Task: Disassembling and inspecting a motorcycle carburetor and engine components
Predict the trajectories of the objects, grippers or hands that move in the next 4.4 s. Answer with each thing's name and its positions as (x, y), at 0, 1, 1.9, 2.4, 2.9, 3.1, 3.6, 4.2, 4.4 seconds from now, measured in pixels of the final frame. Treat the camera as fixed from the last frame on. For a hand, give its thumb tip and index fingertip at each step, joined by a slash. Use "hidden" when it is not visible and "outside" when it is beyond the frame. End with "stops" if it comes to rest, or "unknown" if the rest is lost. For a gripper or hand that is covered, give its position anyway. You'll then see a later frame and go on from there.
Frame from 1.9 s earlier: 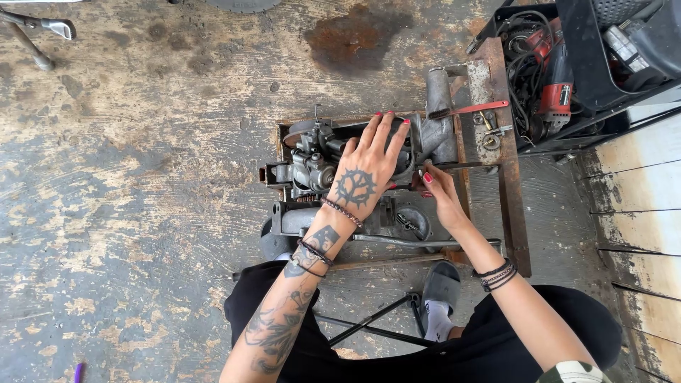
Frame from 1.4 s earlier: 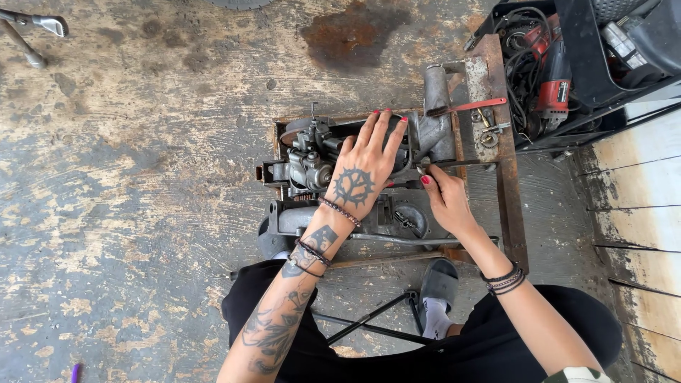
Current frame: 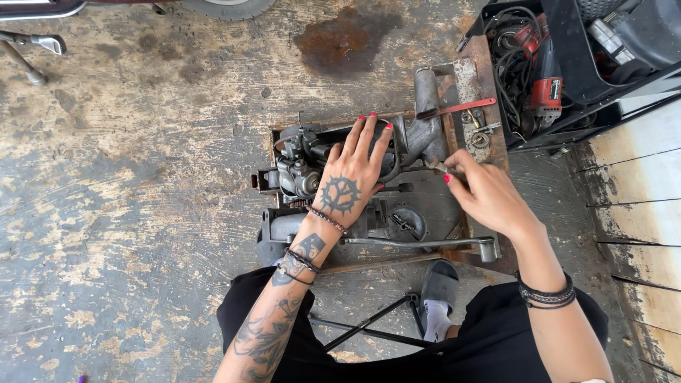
silver wrench: (447, 169) (444, 173) (445, 174) (447, 160) (424, 171) (424, 171) (419, 177) (415, 167) (419, 166)
right hand: (452, 184)/(446, 172) (446, 177)/(442, 167) (452, 182)/(441, 173) (453, 160)/(442, 157) (420, 171)/(417, 166) (417, 169)/(415, 166) (411, 181)/(410, 173) (407, 171)/(408, 164) (414, 170)/(410, 165)

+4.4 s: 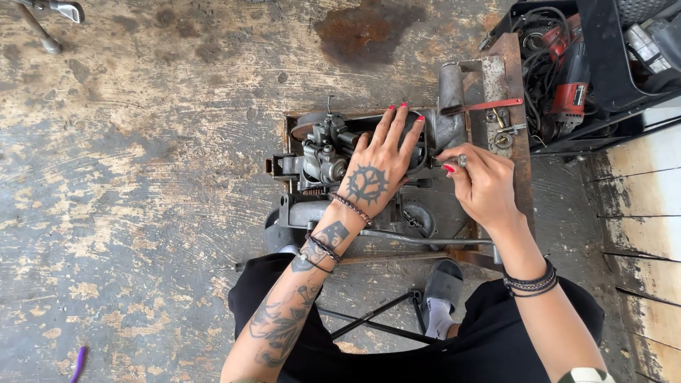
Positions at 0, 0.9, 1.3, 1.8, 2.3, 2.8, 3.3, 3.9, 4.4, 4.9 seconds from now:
silver wrench: (450, 161) (453, 159) (459, 152) (450, 157) (457, 164) (450, 164) (432, 154) (480, 155) (527, 156) (468, 165)
left hand: (400, 176)/(420, 120) (400, 175)/(419, 117) (400, 175)/(419, 118) (407, 179)/(418, 111) (409, 177)/(417, 110) (409, 175)/(415, 106) (408, 175)/(414, 109) (414, 178)/(413, 107) (421, 179)/(416, 109) (408, 179)/(415, 108)
right hand: (445, 164)/(440, 159) (446, 160)/(436, 159) (447, 137)/(440, 159) (465, 126)/(444, 144) (490, 153)/(462, 162) (482, 157)/(457, 164) (464, 119)/(442, 137) (473, 63)/(454, 102) (558, 85)/(510, 139) (550, 114)/(495, 154)

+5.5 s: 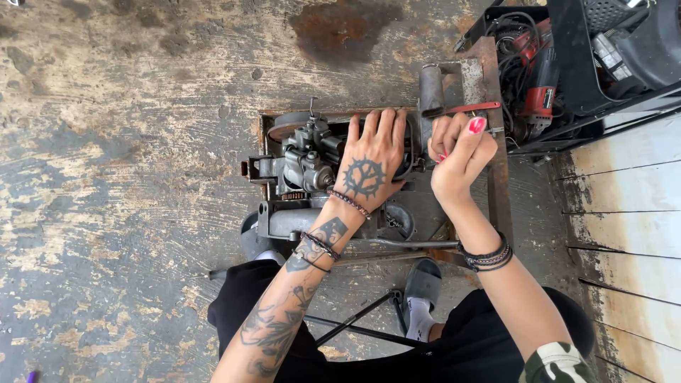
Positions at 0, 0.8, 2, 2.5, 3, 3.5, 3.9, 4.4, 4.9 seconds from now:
silver wrench: (433, 162) (447, 136) (445, 151) (431, 154) (446, 144) (433, 166) (419, 161) (437, 144) (424, 128)
right hand: (480, 119)/(443, 154) (452, 99)/(427, 139) (496, 90)/(465, 131) (447, 80)/(440, 117) (493, 71)/(465, 111) (450, 159)/(434, 171) (444, 120)/(433, 147) (443, 111)/(426, 136) (424, 113)/(420, 118)

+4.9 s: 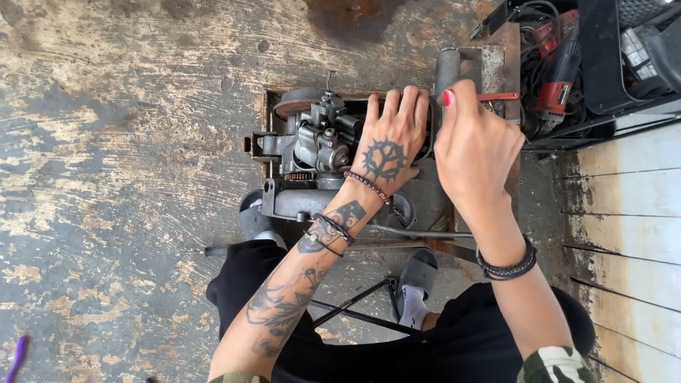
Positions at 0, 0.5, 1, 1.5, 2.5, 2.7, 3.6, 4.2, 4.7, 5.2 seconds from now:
silver wrench: (452, 111) (439, 91) (433, 74) (435, 107) (437, 163) (483, 154) (487, 147) (472, 152) (489, 143) (525, 123)
right hand: (454, 94)/(449, 100) (453, 82)/(444, 91) (445, 53)/(439, 61) (440, 57)/(442, 83) (435, 151)/(446, 155) (509, 139)/(503, 153) (487, 147)/(479, 148) (479, 164)/(479, 161) (496, 148)/(498, 147) (529, 137)/(531, 135)

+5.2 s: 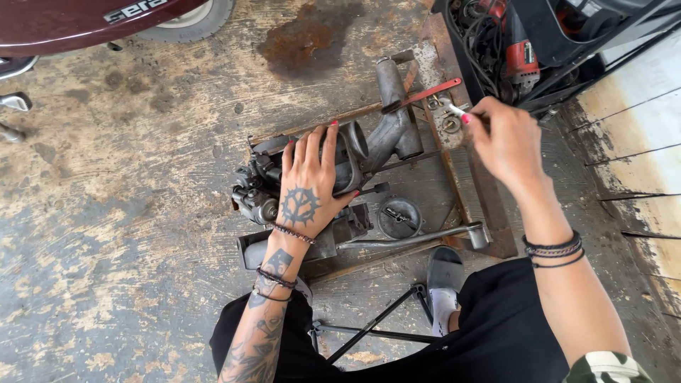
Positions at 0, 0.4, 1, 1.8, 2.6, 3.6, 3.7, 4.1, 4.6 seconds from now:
silver wrench: (458, 111) (434, 206) (330, 226) (262, 350) (261, 341) hidden hidden hidden hidden
left hand: (351, 196)/(333, 123) (379, 199)/(344, 125) (261, 291)/(262, 272) (262, 356)/(263, 359) (258, 354)/(258, 358) (103, 344)/(84, 327) (172, 311)/(129, 283) (260, 230)/(196, 193) (282, 217)/(215, 179)
right hand: (465, 123)/(468, 120) (441, 206)/(437, 211) (460, 219)/(427, 183) (475, 162)/(457, 152) (482, 255)/(472, 244) (449, 364)/(419, 346) (353, 378)/(310, 365) (347, 274)/(332, 259) (354, 170)/(346, 166)

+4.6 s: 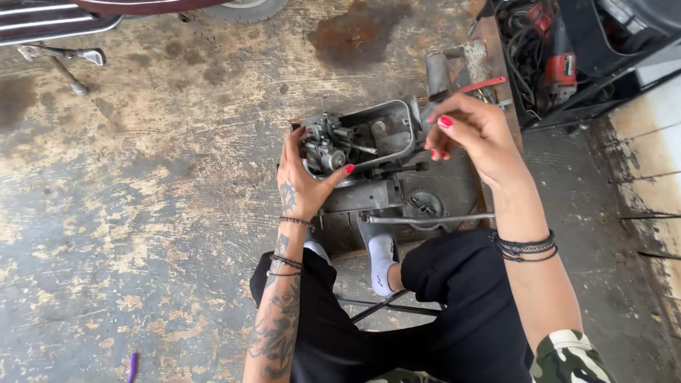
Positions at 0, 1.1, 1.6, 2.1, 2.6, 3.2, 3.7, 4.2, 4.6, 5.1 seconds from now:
gray metal carburetor: (327, 146) (336, 119) (330, 117) (346, 114) (372, 111) (357, 133) (349, 141) (348, 144) (348, 142) (348, 138)
left hand: (355, 165)/(303, 125) (333, 133)/(314, 113) (318, 135)/(306, 116) (347, 128)/(317, 103) (351, 156)/(333, 109) (323, 129)/(307, 102) (315, 145)/(307, 126) (320, 159)/(317, 140) (332, 168)/(327, 140) (349, 163)/(331, 116)
right hand: (438, 121)/(428, 119) (371, 90)/(352, 73) (371, 110)/(360, 94) (343, 132)/(360, 83) (351, 142)/(385, 87) (358, 160)/(357, 108) (359, 168)/(347, 102) (358, 168)/(342, 110) (356, 166)/(343, 111) (352, 160)/(344, 109)

